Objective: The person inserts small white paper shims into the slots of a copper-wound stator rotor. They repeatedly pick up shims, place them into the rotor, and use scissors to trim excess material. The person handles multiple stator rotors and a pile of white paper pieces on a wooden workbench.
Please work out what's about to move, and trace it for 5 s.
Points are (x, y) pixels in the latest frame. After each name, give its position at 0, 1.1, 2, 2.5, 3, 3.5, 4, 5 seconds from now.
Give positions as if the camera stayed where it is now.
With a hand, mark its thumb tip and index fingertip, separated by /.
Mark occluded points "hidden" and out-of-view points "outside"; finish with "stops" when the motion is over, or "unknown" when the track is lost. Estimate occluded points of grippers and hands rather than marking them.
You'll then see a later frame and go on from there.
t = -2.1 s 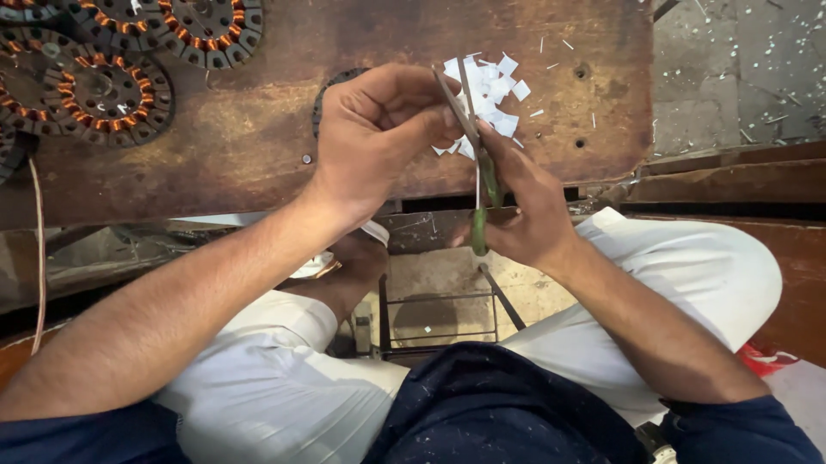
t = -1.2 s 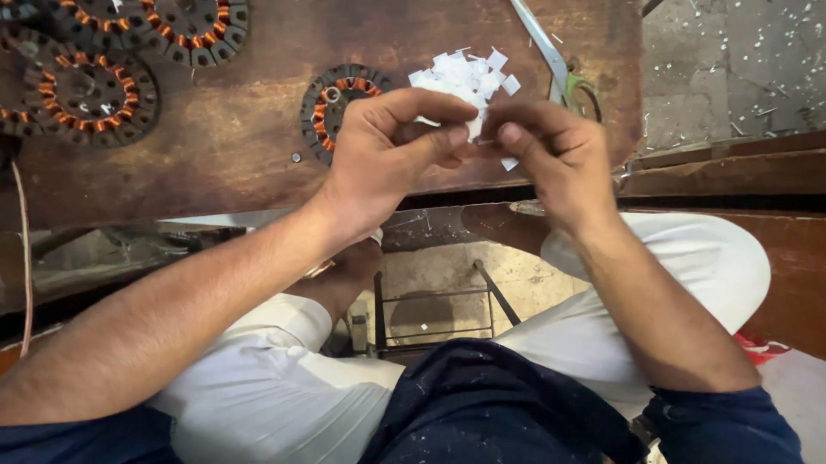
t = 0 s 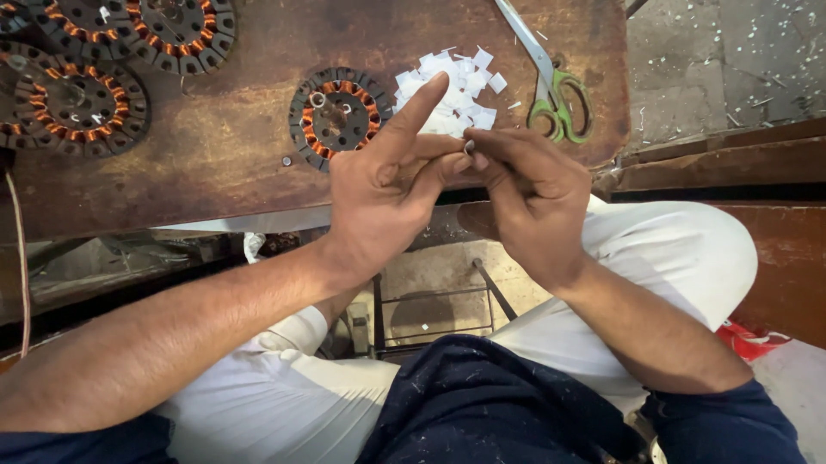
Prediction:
copper-wound stator with shaft: (339, 119) (344, 134) (355, 168) (356, 168) (358, 167) (367, 181) (378, 185) (393, 190)
small white paper shim: (469, 147) (453, 145) (406, 179) (414, 174) (409, 166) hidden hidden hidden
left hand: (459, 161)/(438, 77) (341, 116)/(326, 83) (384, 184)/(390, 145) (388, 180)/(389, 151) (394, 177)/(396, 156) (399, 196)/(397, 166) (386, 231)/(404, 192) (404, 234)/(398, 188)
right hand: (479, 156)/(473, 133) (456, 145)/(460, 134) (426, 182)/(416, 177) (423, 178)/(423, 173) (417, 184)/(413, 173) (419, 189)/(437, 147) (423, 202)/(420, 178) (422, 203)/(417, 177)

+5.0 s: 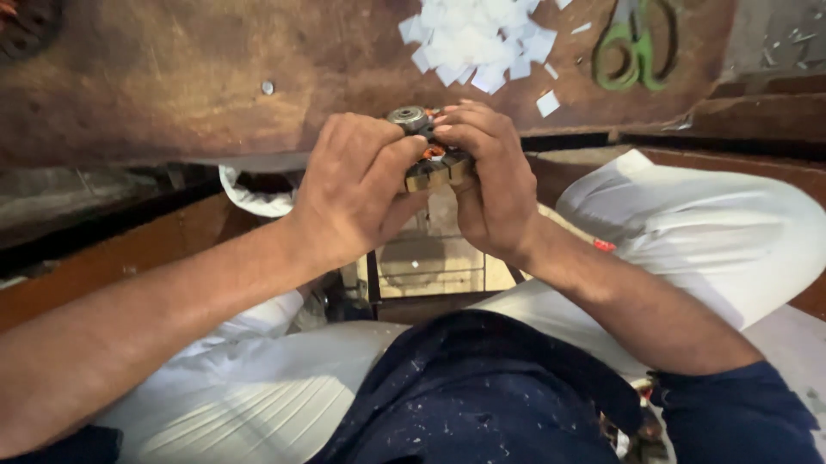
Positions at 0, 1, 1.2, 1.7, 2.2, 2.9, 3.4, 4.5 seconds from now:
copper-wound stator with shaft: (429, 152) (432, 99) (419, 134) (426, 101) (430, 101) (438, 95) (435, 98) (464, 76)
small white paper shim: hidden hidden hidden (457, 147) (464, 136) (455, 115) (452, 109) (488, 107)
left hand: (421, 191)/(423, 138) (445, 170)/(416, 47) (423, 177)/(419, 79) (412, 120)/(414, 82) (433, 123)/(444, 87) (430, 123)/(445, 84) (421, 118)/(425, 89) (482, 112)/(474, 102)
right hand: (448, 156)/(447, 124) (475, 99)/(486, 89) (502, 81)/(530, 69) (472, 136)/(474, 136) (474, 129)/(483, 131) (480, 129)/(470, 119) (476, 126)/(468, 112) (499, 111)/(493, 95)

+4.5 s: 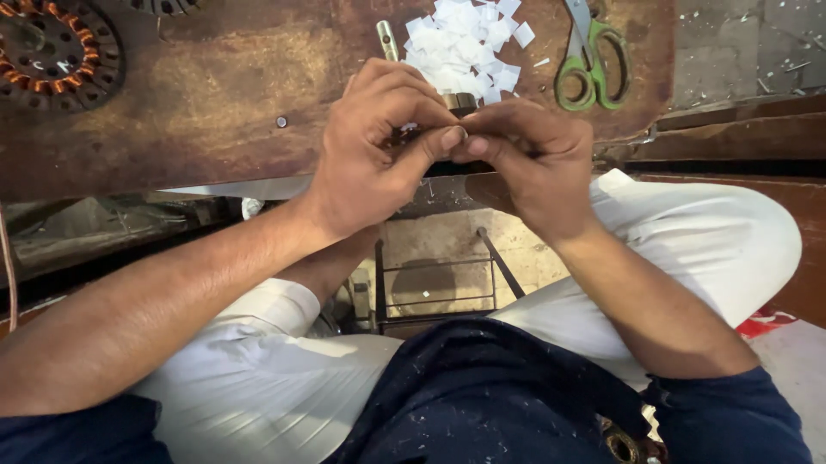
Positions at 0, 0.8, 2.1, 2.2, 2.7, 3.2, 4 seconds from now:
copper-wound stator with shaft: (439, 108) (431, 124) (415, 137) (415, 137) (410, 134) (407, 132) (427, 160)
small white paper shim: (463, 133) (462, 125) (439, 153) (438, 150) (438, 140) (431, 137) hidden
left hand: (457, 137)/(449, 128) (446, 136)/(452, 121) (420, 162)/(421, 118) (419, 163)/(421, 118) (404, 152)/(406, 123) (407, 149)/(409, 121) (423, 190)/(425, 142)
right hand: (475, 137)/(469, 124) (474, 135)/(471, 115) (448, 156)/(446, 159) (449, 157)/(445, 158) (458, 143)/(453, 135) (464, 150)/(443, 140) (447, 166)/(463, 119)

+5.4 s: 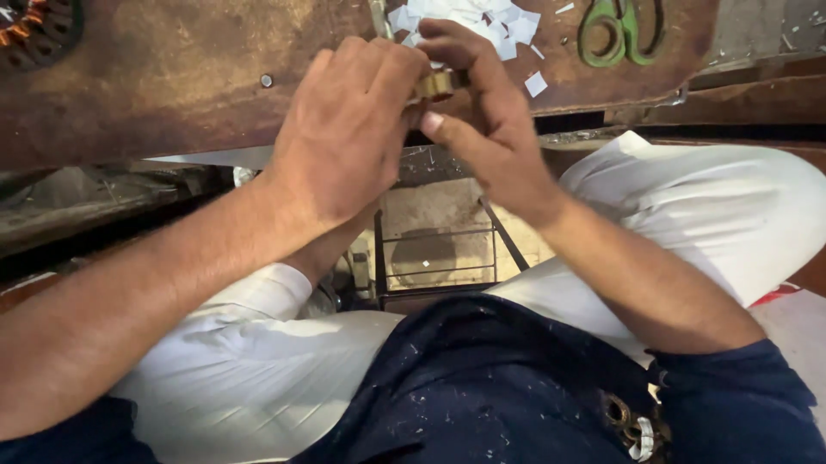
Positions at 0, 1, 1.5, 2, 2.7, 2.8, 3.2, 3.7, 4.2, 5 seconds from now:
green-handled scissors: (617, 15) (617, 15) (617, 15) outside (434, 24) (431, 20) (461, 43) outside stops
copper-wound stator with shaft: (429, 85) (364, 49) (382, 37) stops
small white paper shim: (536, 84) (528, 82) (447, 65) outside outside outside outside outside outside outside
left hand: (405, 115)/(420, 67) (341, 51)/outside (436, 74)/(421, 51) outside outside outside outside (412, 3)/outside (409, 15)/outside outside
right hand: (433, 118)/(430, 50) (514, 105)/(528, 65) (486, 64)/(494, 14) (594, 9)/outside (410, 144)/outside (408, 150)/outside (448, 93)/outside (466, 20)/outside (441, 13)/outside (456, 4)/outside

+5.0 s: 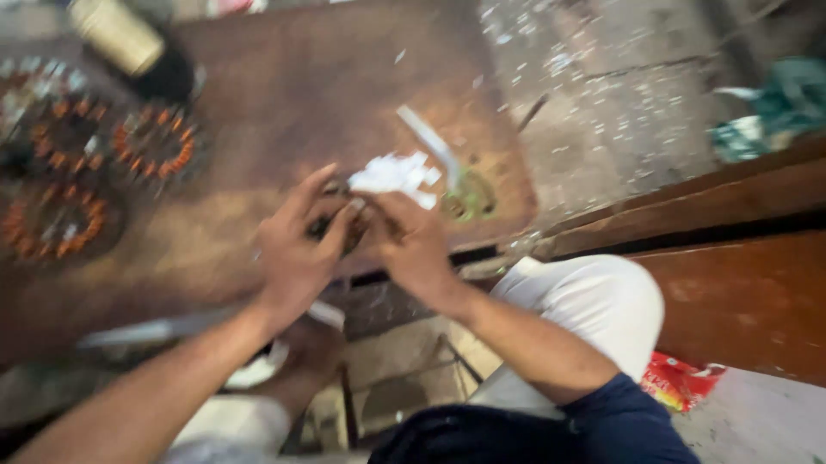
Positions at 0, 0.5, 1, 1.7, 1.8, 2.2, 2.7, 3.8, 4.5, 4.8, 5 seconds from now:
copper-wound stator with shaft: (333, 222) (331, 245) (339, 258) (341, 253) (340, 255) (342, 253) (344, 248) (348, 241) (349, 249) (351, 252) (352, 259)
small white paper shim: (357, 200) (362, 252) (350, 266) (354, 262) (353, 263) (353, 257) (348, 254) (368, 224) (373, 270) (371, 268) (370, 276)
left hand: (348, 209)/(332, 166) (332, 255)/(321, 227) (335, 267)/(337, 244) (339, 267)/(338, 242) (338, 267)/(339, 245) (336, 269)/(334, 244) (336, 263)/(330, 249) (350, 273)/(334, 234) (341, 265)/(334, 237) (344, 270)/(350, 242) (348, 273)/(356, 245)
right hand: (367, 213)/(356, 189) (373, 259)/(369, 252) (361, 268)/(356, 268) (362, 267)/(363, 265) (363, 265)/(361, 265) (365, 259)/(360, 256) (363, 263)/(351, 259) (372, 226)/(376, 221) (383, 265)/(382, 267) (383, 261)/(381, 263) (380, 268)/(377, 269)

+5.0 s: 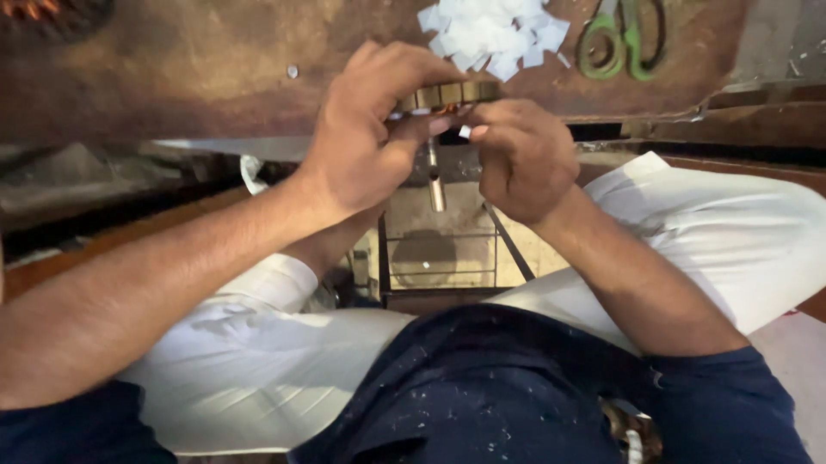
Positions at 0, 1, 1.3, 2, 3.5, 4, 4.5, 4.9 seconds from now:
copper-wound stator with shaft: (441, 97) (441, 95) (448, 92) (436, 144) (434, 145) (434, 148) (450, 134) (457, 102)
small white paper shim: (465, 131) (453, 107) (455, 104) hidden hidden hidden hidden hidden
left hand: (435, 119)/(460, 77) (427, 115)/(432, 86) (427, 114)/(434, 82) (423, 194)/(438, 132) (426, 198)/(437, 140) (433, 194)/(427, 104) (444, 186)/(455, 116) (442, 141)/(461, 88)
right hand: (480, 121)/(481, 124) (469, 124)/(459, 116) (466, 122)/(457, 113) (467, 165)/(462, 125) (467, 161)/(461, 118) (464, 159)/(462, 119) (478, 149)/(505, 124) (483, 120)/(499, 109)

